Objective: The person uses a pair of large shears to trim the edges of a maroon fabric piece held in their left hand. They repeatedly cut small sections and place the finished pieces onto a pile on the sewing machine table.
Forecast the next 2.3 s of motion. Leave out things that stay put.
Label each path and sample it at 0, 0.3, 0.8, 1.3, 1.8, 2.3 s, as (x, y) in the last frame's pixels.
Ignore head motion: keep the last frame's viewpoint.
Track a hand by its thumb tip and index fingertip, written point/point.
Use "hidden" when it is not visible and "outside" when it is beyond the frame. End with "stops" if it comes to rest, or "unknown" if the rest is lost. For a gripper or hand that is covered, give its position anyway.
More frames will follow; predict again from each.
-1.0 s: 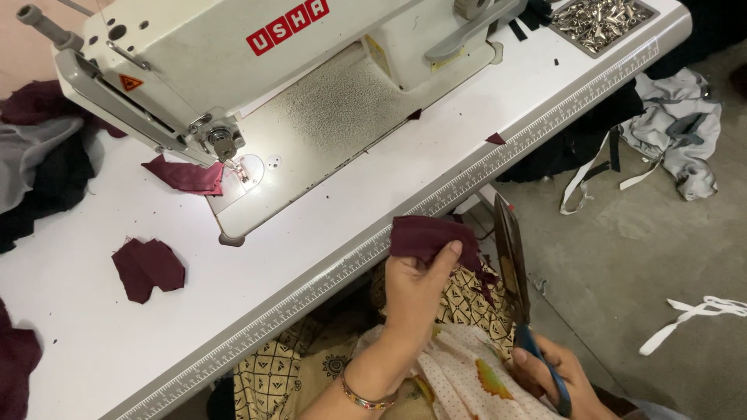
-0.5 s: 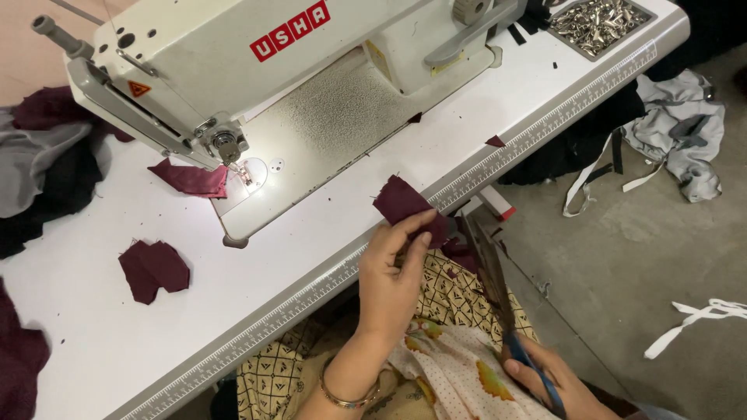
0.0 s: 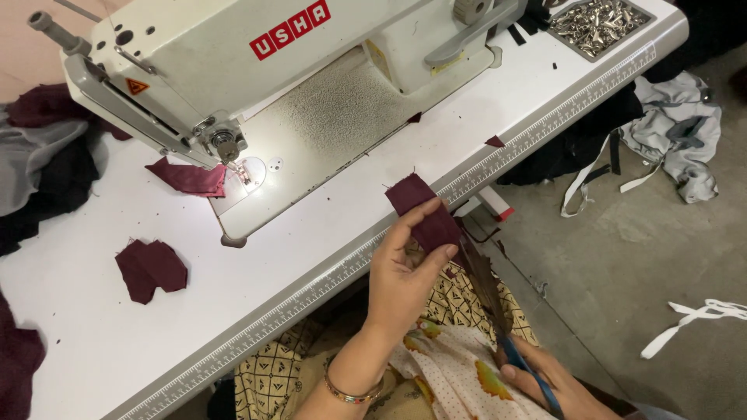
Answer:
rectangular maroon fabric piece: (423, 213) (417, 212) (425, 218) (449, 235) (450, 239) (445, 235)
left hand: (452, 246)/(440, 205) (439, 240)/(430, 200) (455, 241)/(445, 206) (476, 259)/(461, 216) (481, 263)/(464, 216) (477, 262)/(454, 218)
right hand: (502, 359)/(508, 372) (504, 357)/(507, 371) (503, 356)/(501, 359) (508, 359)/(509, 366) (508, 358)/(506, 362) (510, 353)/(514, 370)

